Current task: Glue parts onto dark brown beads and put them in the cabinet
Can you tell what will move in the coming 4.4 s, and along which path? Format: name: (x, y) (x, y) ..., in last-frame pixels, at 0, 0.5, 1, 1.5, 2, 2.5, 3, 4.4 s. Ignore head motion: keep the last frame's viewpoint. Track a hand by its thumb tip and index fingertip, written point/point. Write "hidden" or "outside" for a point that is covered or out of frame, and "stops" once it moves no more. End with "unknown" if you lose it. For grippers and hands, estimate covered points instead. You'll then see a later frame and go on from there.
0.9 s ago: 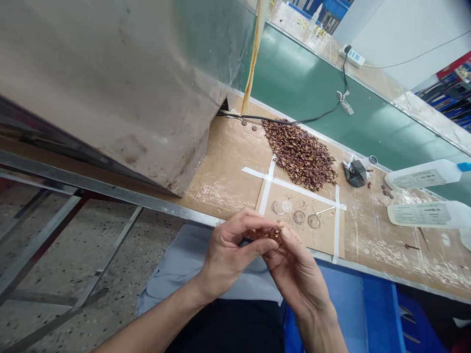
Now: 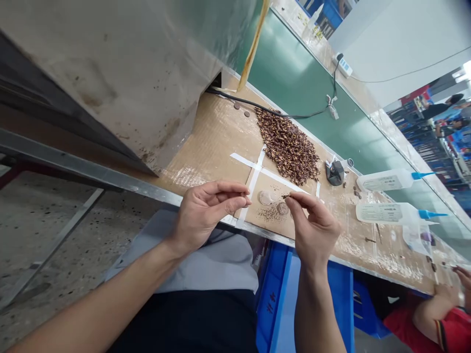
small brown stem part: (285, 197) (273, 198) (272, 199) (281, 187) (290, 186) (275, 195) (274, 197) (288, 198)
right hand: (292, 200)/(291, 197) (282, 201)/(276, 198) (280, 202)/(274, 199) (290, 189)/(285, 187) (298, 189)/(296, 185) (285, 197)/(279, 196) (280, 202)/(276, 198) (296, 203)/(295, 198)

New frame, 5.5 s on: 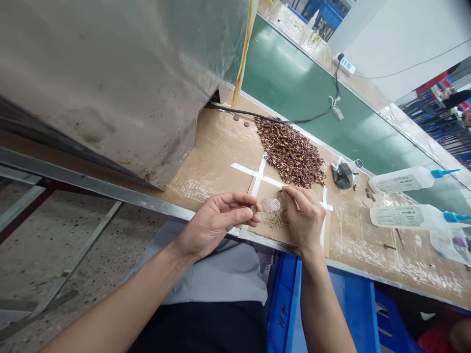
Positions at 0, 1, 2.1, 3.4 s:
dark brown bead: (255, 209) (255, 208) (255, 209) (258, 225)
small brown stem part: (282, 189) (266, 207) (261, 208) (266, 219)
left hand: (258, 213)/(258, 205) (253, 209)/(254, 204) (255, 208)/(255, 206) (258, 224)/(261, 237)
right hand: (290, 193)/(282, 190) (272, 209)/(272, 205) (269, 212)/(267, 208) (276, 223)/(272, 220)

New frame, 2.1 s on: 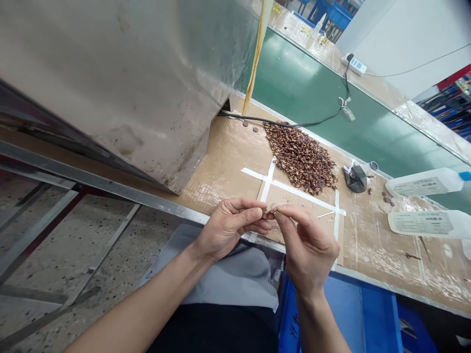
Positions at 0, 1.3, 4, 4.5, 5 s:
dark brown bead: (266, 213) (269, 229) hidden hidden hidden
small brown stem part: (272, 212) (277, 223) hidden hidden hidden
left hand: (266, 212)/(265, 209) (268, 227)/(272, 240) unknown
right hand: (280, 216)/(278, 212) (287, 227)/(283, 224) (308, 243)/(311, 244) unknown

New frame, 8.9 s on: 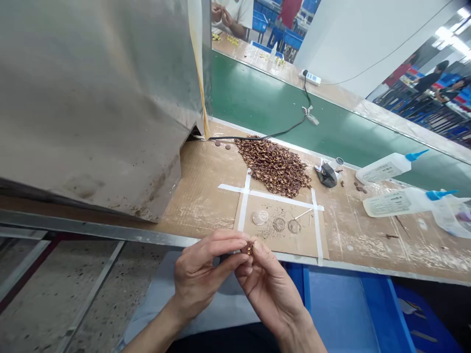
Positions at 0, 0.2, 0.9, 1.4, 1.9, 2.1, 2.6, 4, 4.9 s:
dark brown bead: (247, 249) (245, 245) (223, 216) (222, 219) (222, 219) (223, 219) (224, 217) (232, 226) (230, 227)
small brown stem part: (251, 247) (250, 244) (265, 218) (261, 220) (268, 209) (264, 204) (268, 201) (239, 223) (236, 224)
left hand: (245, 257)/(246, 249) (246, 250)/(241, 244) (223, 218)/(227, 211) (223, 221)/(227, 213) (224, 221)/(226, 214) (224, 221)/(227, 213) (224, 220)/(228, 212) (229, 229)/(230, 226) (228, 228)/(231, 223)
right hand: (254, 243)/(251, 242) (253, 242)/(250, 239) (272, 218)/(268, 215) (267, 220)/(263, 218) (274, 211)/(271, 206) (271, 204)/(267, 202) (275, 203)/(272, 200) (247, 223)/(245, 221) (244, 224)/(239, 222)

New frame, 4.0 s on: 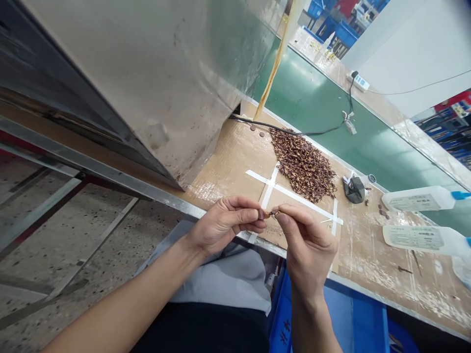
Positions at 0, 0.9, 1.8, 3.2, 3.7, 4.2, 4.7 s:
dark brown bead: (263, 214) (261, 214) (270, 216) (337, 286) hidden hidden hidden
small brown stem part: (272, 213) (268, 213) (275, 217) (338, 286) hidden hidden hidden
left hand: (262, 215)/(259, 212) (262, 214)/(260, 210) (271, 217)/(272, 212) unknown
right hand: (280, 215)/(279, 212) (276, 215)/(273, 212) (283, 222)/(279, 220) (343, 284)/(337, 280) (305, 251)/(307, 250) (305, 251)/(306, 252) (346, 283)/(331, 287)

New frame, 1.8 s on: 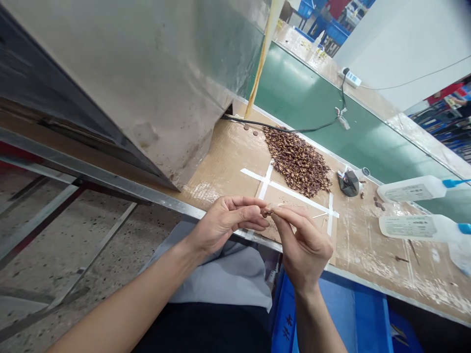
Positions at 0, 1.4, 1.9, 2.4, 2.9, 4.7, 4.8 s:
dark brown bead: (263, 211) (337, 279) hidden hidden hidden hidden hidden
small brown stem part: (269, 212) (338, 279) hidden hidden hidden hidden hidden
right hand: (276, 216)/(272, 214) (343, 277)/(336, 274) (305, 247)/(307, 246) (305, 247)/(305, 248) (345, 276)/(331, 280) unknown

